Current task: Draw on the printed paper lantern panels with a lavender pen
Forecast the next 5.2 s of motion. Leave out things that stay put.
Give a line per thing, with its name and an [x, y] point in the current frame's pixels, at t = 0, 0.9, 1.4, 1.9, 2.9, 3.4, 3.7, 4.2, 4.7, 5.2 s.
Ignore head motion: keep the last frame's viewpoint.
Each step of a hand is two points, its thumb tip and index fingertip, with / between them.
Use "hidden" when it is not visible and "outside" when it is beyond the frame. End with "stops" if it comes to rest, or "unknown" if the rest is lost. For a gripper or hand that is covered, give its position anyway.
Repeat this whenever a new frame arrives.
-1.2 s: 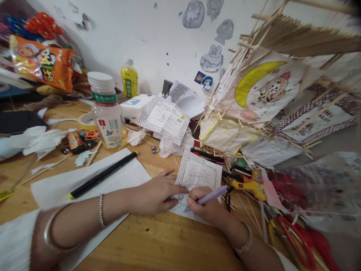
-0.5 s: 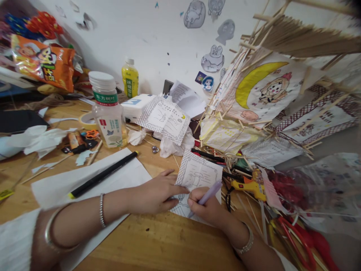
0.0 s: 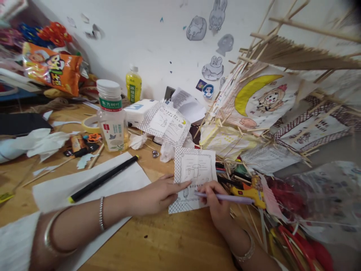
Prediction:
lavender pen: [225, 198] [212, 202] [211, 203] [212, 200] [212, 194] [214, 193] [214, 193] [213, 193] [213, 199] [211, 200]
left hand: [176, 195]/[195, 181] [177, 204]/[194, 199] [178, 203]/[194, 204] [178, 203]/[193, 203] [177, 204]/[192, 203] [177, 204]/[192, 202] [177, 204]/[192, 202] stops
right hand: [205, 187]/[202, 196] [192, 198]/[200, 210] [191, 199]/[200, 210] [192, 196]/[201, 207] [195, 191]/[202, 202] [197, 191]/[204, 201] [198, 191]/[204, 200] [198, 193]/[205, 202] [193, 196]/[201, 209] [192, 198]/[200, 210]

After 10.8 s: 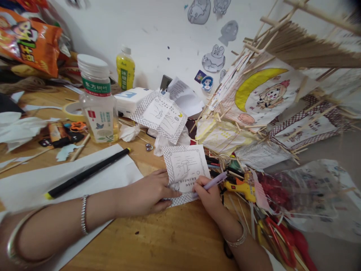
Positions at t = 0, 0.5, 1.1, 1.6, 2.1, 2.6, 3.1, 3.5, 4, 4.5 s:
lavender pen: [209, 185] [212, 185] [208, 192] [209, 189] [211, 185] [211, 184] [211, 183] [211, 183] [216, 181] [212, 189]
right hand: [197, 186]/[202, 193] [196, 185]/[201, 195] [190, 189]/[200, 200] [192, 187]/[199, 197] [195, 182]/[200, 193] [197, 182]/[200, 192] [198, 184]/[203, 192] [198, 185]/[203, 192] [200, 180]/[200, 189] [191, 188]/[199, 201]

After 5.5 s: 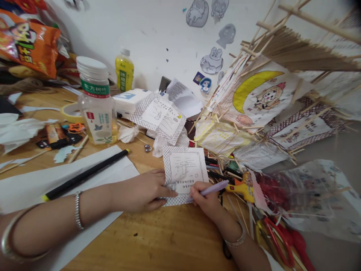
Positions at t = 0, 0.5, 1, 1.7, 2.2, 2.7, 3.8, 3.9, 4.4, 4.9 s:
lavender pen: [210, 190] [209, 191] [208, 192] [209, 188] [209, 186] [209, 186] [212, 193] [212, 193] [211, 192] [206, 196]
left hand: [165, 201]/[182, 198] [166, 204]/[183, 210] [167, 205]/[185, 210] [167, 205]/[184, 210] [166, 203]/[183, 209] [166, 203]/[181, 208] [167, 200]/[184, 202] [169, 203]/[187, 199] unknown
right hand: [190, 189]/[198, 202] [191, 188]/[197, 202] [190, 190]/[200, 203] [193, 185]/[199, 198] [194, 183]/[200, 195] [194, 185]/[201, 195] [189, 188]/[188, 187] [188, 187]/[188, 187] [187, 189]/[193, 203] [184, 193]/[189, 206]

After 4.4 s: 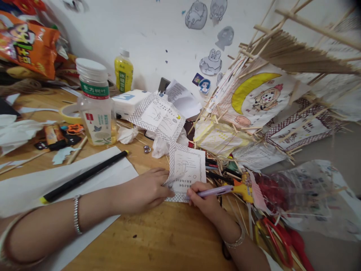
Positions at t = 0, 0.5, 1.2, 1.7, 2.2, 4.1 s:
lavender pen: [210, 193] [205, 196] [206, 195] [207, 191] [208, 190] [210, 184]
right hand: [186, 190]/[192, 204] [184, 194]/[189, 207] [187, 191]/[195, 203] [189, 188]/[196, 199] stops

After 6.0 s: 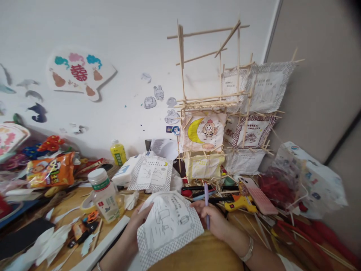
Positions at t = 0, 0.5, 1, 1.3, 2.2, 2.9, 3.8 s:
lavender pen: [207, 206] [210, 203] [213, 203] [204, 212] [205, 206] [222, 202] [208, 221]
paper panel with sailboat print and checkered border: [169, 226] [171, 215] [182, 240] [181, 237] [183, 231] [195, 241] [203, 260]
left hand: [156, 204]/[162, 200] [145, 199]/[159, 203] [164, 214]/[166, 212] [164, 211]/[164, 208] [165, 213]/[166, 206] [175, 234]/[183, 225] outside/[210, 264]
right hand: [203, 217]/[192, 207] [204, 213]/[196, 205] [202, 210]/[195, 206] [199, 209]/[195, 218] [196, 204]/[193, 198] [204, 190]/[197, 188] [189, 223]/[191, 223]

